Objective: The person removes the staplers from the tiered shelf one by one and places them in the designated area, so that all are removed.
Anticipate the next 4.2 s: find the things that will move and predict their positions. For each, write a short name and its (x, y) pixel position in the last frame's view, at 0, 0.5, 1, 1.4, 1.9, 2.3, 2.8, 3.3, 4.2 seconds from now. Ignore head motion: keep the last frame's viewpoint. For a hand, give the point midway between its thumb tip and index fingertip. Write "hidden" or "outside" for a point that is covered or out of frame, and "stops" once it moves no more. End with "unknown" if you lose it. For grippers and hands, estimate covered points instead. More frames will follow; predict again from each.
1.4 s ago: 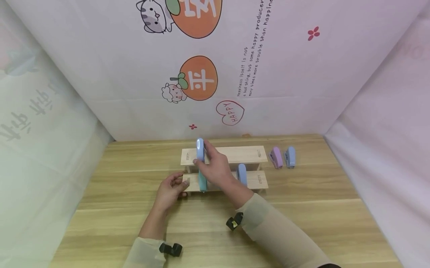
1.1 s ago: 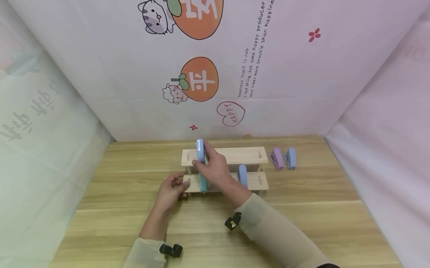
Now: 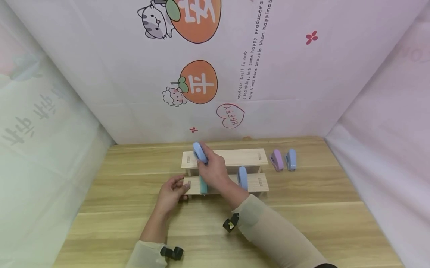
light blue stapler: (200, 153) (203, 152) (207, 150) (210, 150) (216, 147) (220, 147) (225, 147) (229, 146) (237, 146)
right hand: (204, 151) (206, 150) (211, 148) (214, 148) (220, 146) (224, 145) (228, 144) (233, 144) (241, 144)

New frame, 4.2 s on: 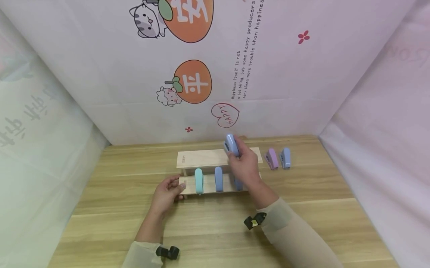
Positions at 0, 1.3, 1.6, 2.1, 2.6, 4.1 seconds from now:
light blue stapler: (232, 145) (240, 144) (243, 144) (246, 144) (250, 145) (263, 146)
right hand: (236, 143) (245, 142) (247, 143) (252, 143) (255, 144) (268, 145)

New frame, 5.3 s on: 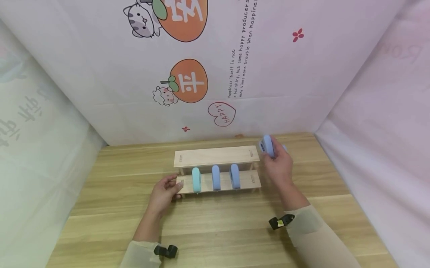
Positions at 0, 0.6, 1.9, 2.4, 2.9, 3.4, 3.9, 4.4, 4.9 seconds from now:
light blue stapler: (267, 146) (272, 147) (282, 147) (288, 148) (293, 148) (296, 150) (296, 150) (296, 153) (296, 154)
right hand: (272, 144) (276, 146) (288, 147) (294, 148) (299, 148) (301, 148) (301, 149) (302, 151) (302, 153)

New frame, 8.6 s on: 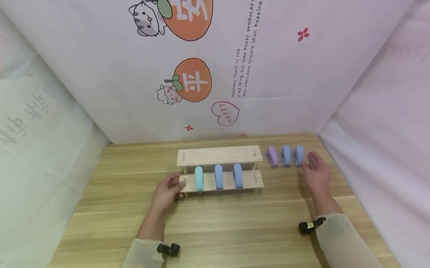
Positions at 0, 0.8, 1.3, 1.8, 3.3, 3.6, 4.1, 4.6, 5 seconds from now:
right hand: (312, 157) (307, 155) (302, 155) (294, 156) (269, 164) (266, 164) (263, 166) (255, 170) (249, 173)

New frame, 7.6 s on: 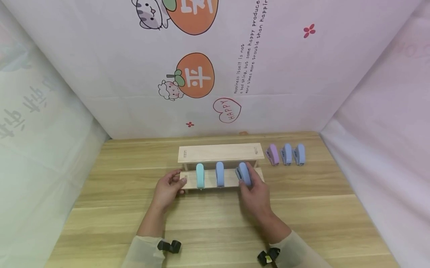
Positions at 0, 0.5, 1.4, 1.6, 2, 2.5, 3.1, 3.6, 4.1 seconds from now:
light blue stapler: (244, 174) (249, 174) (256, 174) (257, 174) (259, 175) (263, 174) (269, 174) (272, 172) (273, 172)
right hand: (248, 172) (253, 172) (260, 172) (261, 173) (264, 173) (268, 173) (273, 172) (277, 170) (278, 170)

